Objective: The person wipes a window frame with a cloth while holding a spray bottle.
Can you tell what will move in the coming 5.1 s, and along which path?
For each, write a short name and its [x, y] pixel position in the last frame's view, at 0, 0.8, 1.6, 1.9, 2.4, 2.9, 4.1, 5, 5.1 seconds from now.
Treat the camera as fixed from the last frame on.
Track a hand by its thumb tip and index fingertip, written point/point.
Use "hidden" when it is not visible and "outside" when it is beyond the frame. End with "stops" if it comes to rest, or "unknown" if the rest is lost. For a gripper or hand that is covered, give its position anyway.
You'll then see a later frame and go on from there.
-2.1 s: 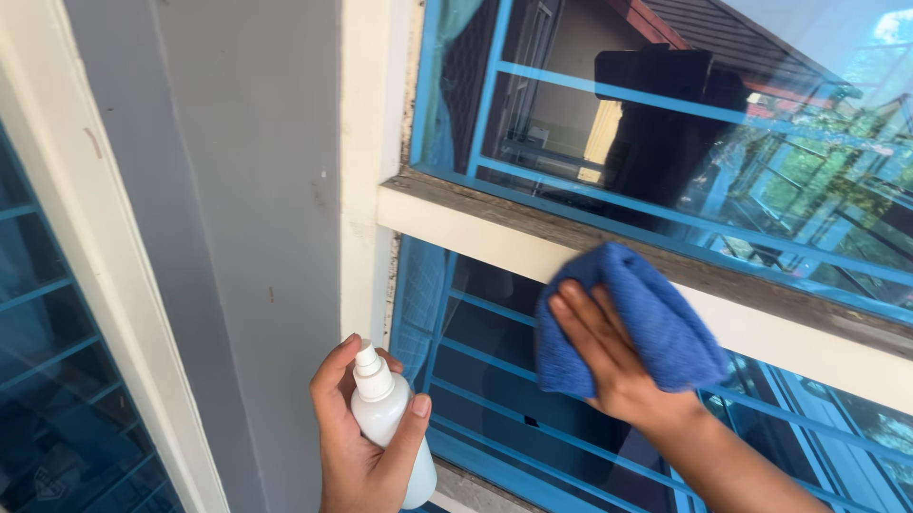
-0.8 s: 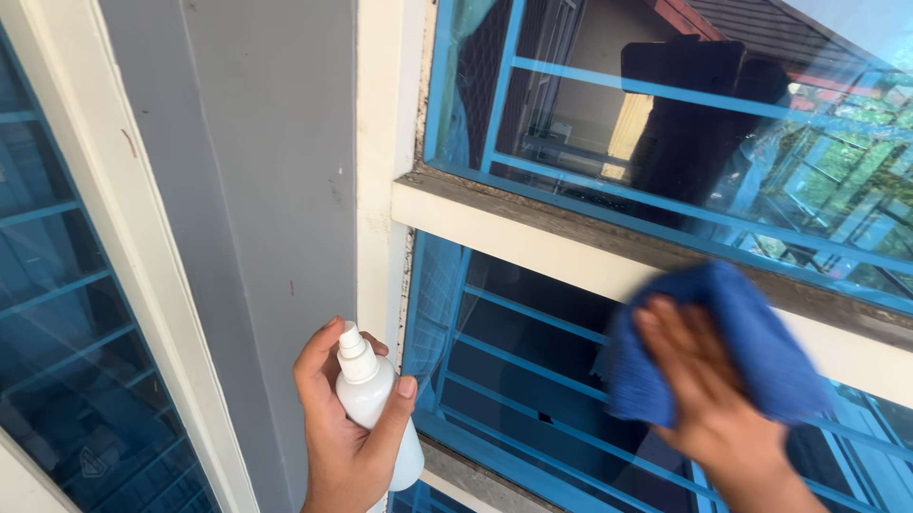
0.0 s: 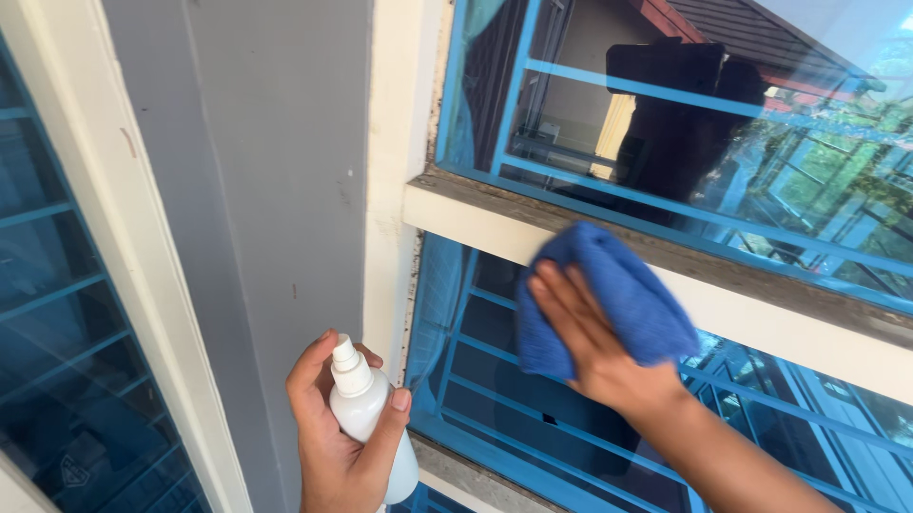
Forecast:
white spray bottle: [368, 413] [284, 399] [242, 401] [251, 401] [236, 411] [261, 418] [315, 390] [305, 404] [296, 405]
blue microfiber cloth: [603, 301] [436, 242] [399, 218] [397, 266] [400, 249] [401, 261] [575, 289] [415, 225] [402, 225]
left hand: [403, 394]/[335, 334] [324, 378]/[258, 321] [287, 381]/[222, 325] [292, 383]/[232, 327] [278, 390]/[218, 332] [304, 397]/[245, 338] [349, 375]/[299, 317] [345, 388]/[287, 328] [332, 389]/[277, 329]
right hand: [550, 345]/[541, 280] [394, 306]/[374, 239] [375, 281]/[348, 221] [379, 305]/[346, 260] [391, 291]/[352, 251] [390, 289]/[356, 243] [544, 329]/[517, 265] [399, 255]/[368, 204] [385, 253]/[356, 205]

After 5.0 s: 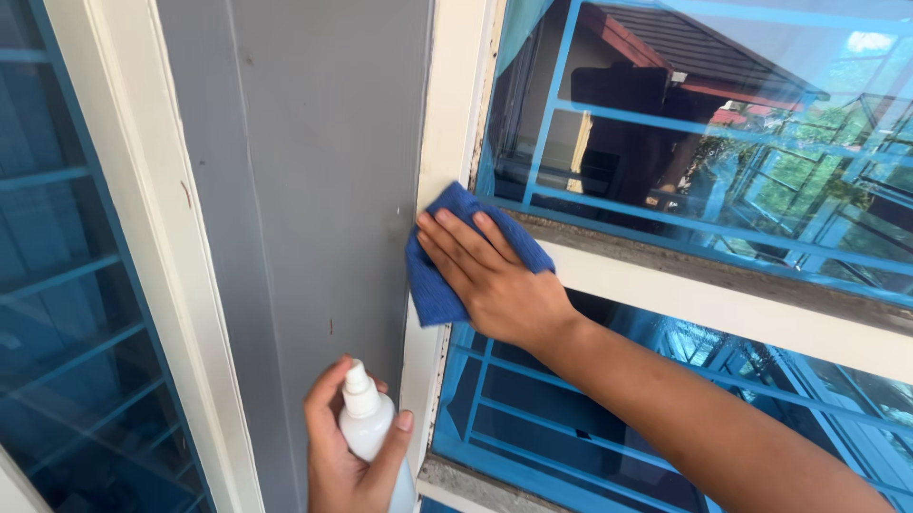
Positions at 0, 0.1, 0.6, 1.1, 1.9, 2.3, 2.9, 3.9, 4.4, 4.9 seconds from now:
white spray bottle: [372, 433] [363, 435] [358, 456] [350, 472] [340, 447] [370, 433] [371, 438] [337, 489] [365, 460] [416, 434]
blue microfiber cloth: [468, 252] [454, 253] [446, 233] [442, 284] [517, 285] [678, 330] [566, 285] [418, 259] [490, 298] [686, 346]
left hand: [408, 414]/[348, 359] [396, 416]/[336, 361] [393, 433]/[333, 378] [387, 445]/[325, 387] [375, 428]/[314, 373] [402, 419]/[348, 361] [406, 422]/[349, 361] [377, 462]/[311, 406] [402, 445]/[344, 386] [450, 426]/[399, 361]
right hand: [452, 281]/[423, 234] [438, 280]/[409, 236] [425, 282]/[399, 218] [424, 312]/[391, 271] [497, 308]/[470, 263] [636, 365]/[629, 298] [536, 337]/[526, 254] [420, 279]/[393, 230] [493, 314]/[473, 265] [643, 368]/[675, 307]

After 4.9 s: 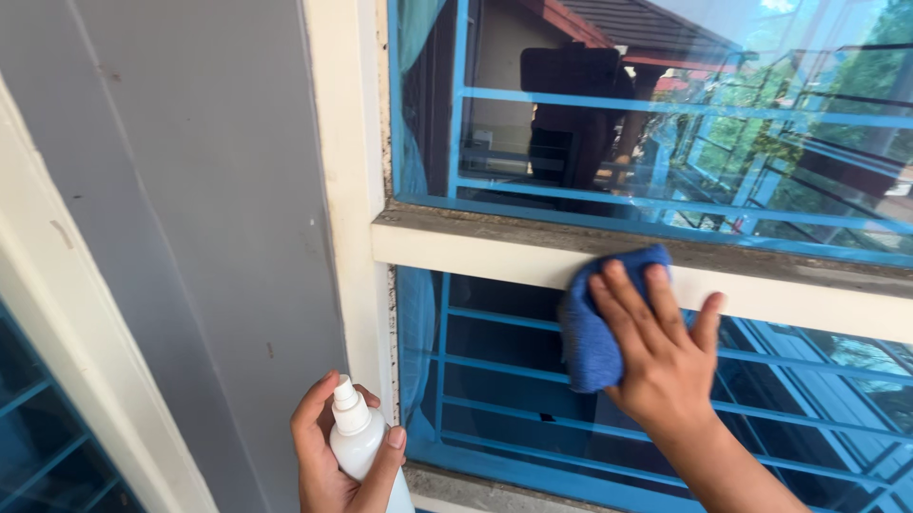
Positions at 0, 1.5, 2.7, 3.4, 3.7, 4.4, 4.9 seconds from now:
white spray bottle: [362, 446] [526, 432] [621, 436] [600, 446] [588, 445] [607, 440] [567, 448]
blue microfiber cloth: [611, 315] outside outside [824, 333] [694, 322] outside [880, 336]
left hand: [397, 431]/[336, 375] [550, 416]/[495, 357] [647, 432]/[597, 365] [628, 436]/[571, 371] [614, 440]/[555, 376] [632, 429]/[576, 367] [595, 435]/[533, 371]
right hand: [576, 342]/[596, 280] outside outside [741, 367]/[778, 305] [655, 361]/[667, 301] outside [803, 347]/[821, 312]

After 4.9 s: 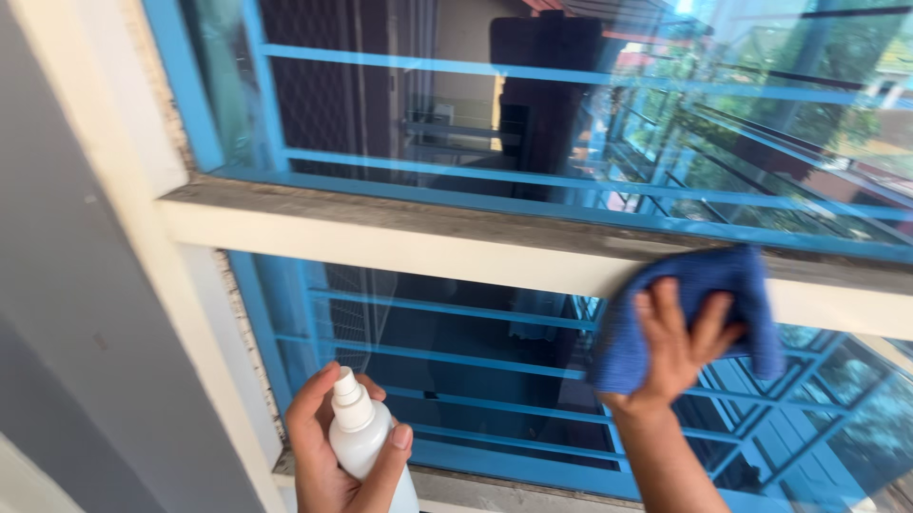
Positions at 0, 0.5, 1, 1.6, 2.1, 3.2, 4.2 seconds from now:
white spray bottle: [365, 442] [286, 455] [357, 419] [500, 417] [585, 426] [670, 466] [716, 490]
blue microfiber cloth: [688, 316] [373, 277] [578, 320] outside outside outside outside
left hand: [404, 426]/[337, 363] [334, 441]/[253, 393] [399, 428]/[372, 388] [536, 416]/[486, 349] [616, 423]/[564, 361] [696, 456]/[651, 399] [735, 472]/[681, 416]
right hand: [620, 328]/[646, 292] [340, 332]/[316, 271] [518, 348]/[533, 296] [860, 365]/[895, 327] outside outside outside

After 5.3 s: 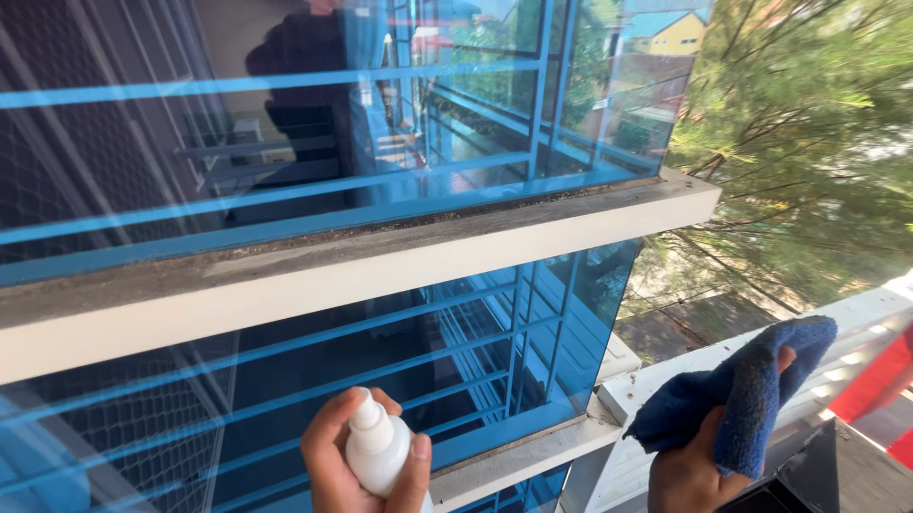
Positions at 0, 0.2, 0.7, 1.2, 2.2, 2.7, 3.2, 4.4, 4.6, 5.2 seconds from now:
white spray bottle: [381, 453] [398, 450] [477, 437] [531, 409] [519, 381] [521, 373] [525, 364] [489, 373] [489, 371] [506, 369]
blue microfiber cloth: [735, 392] [753, 398] [786, 389] [796, 357] [598, 267] [720, 219] [591, 268] [582, 255] [597, 250] [723, 213]
left hand: [421, 431]/[354, 388] [437, 436]/[375, 384] [509, 420]/[446, 380] [556, 393]/[506, 355] [532, 362]/[472, 328] [533, 356]/[473, 324] [537, 347]/[476, 319] [498, 352]/[435, 327] [499, 352]/[440, 325] [521, 351]/[462, 321]
right hand: [712, 409]/[760, 381] [734, 411]/[771, 392] [772, 403]/[832, 365] [786, 366]/[832, 330] [566, 297]/[571, 247] [701, 241]/[713, 199] [567, 304]/[560, 252] [554, 313]/[562, 235] [560, 287]/[565, 239] [707, 232]/[724, 194]

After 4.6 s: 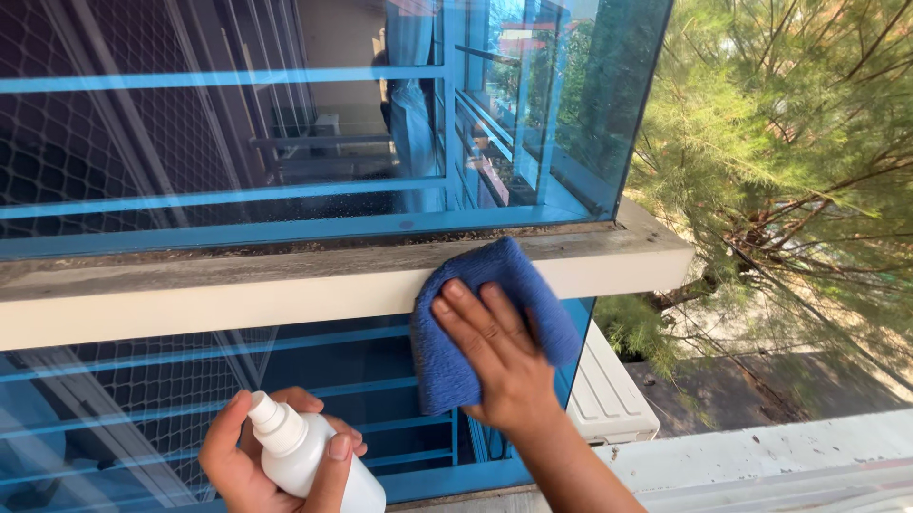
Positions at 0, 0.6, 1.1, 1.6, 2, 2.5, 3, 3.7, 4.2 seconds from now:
white spray bottle: [307, 456] [344, 453] [254, 459] [154, 460] [148, 462] [116, 471] [76, 474] [13, 491] [9, 490]
blue microfiber cloth: [489, 322] [673, 298] [545, 318] [332, 354] [571, 330] [455, 316] [367, 336] [488, 324] [230, 351]
left hand: [339, 430]/[252, 391] [381, 430]/[300, 385] [298, 433]/[203, 395] [207, 434]/[96, 399] [204, 441]/[104, 401] [176, 452]/[74, 413] [134, 448]/[17, 408] [83, 456]/outside [77, 460]/outside
right hand: [437, 361]/[443, 304] [648, 320]/[680, 272] [488, 341]/[520, 288] [282, 397]/[270, 330] [536, 348]/[563, 294] [409, 337]/[442, 277] [329, 391]/[317, 319] [443, 338]/[501, 280] [188, 405]/[160, 329]

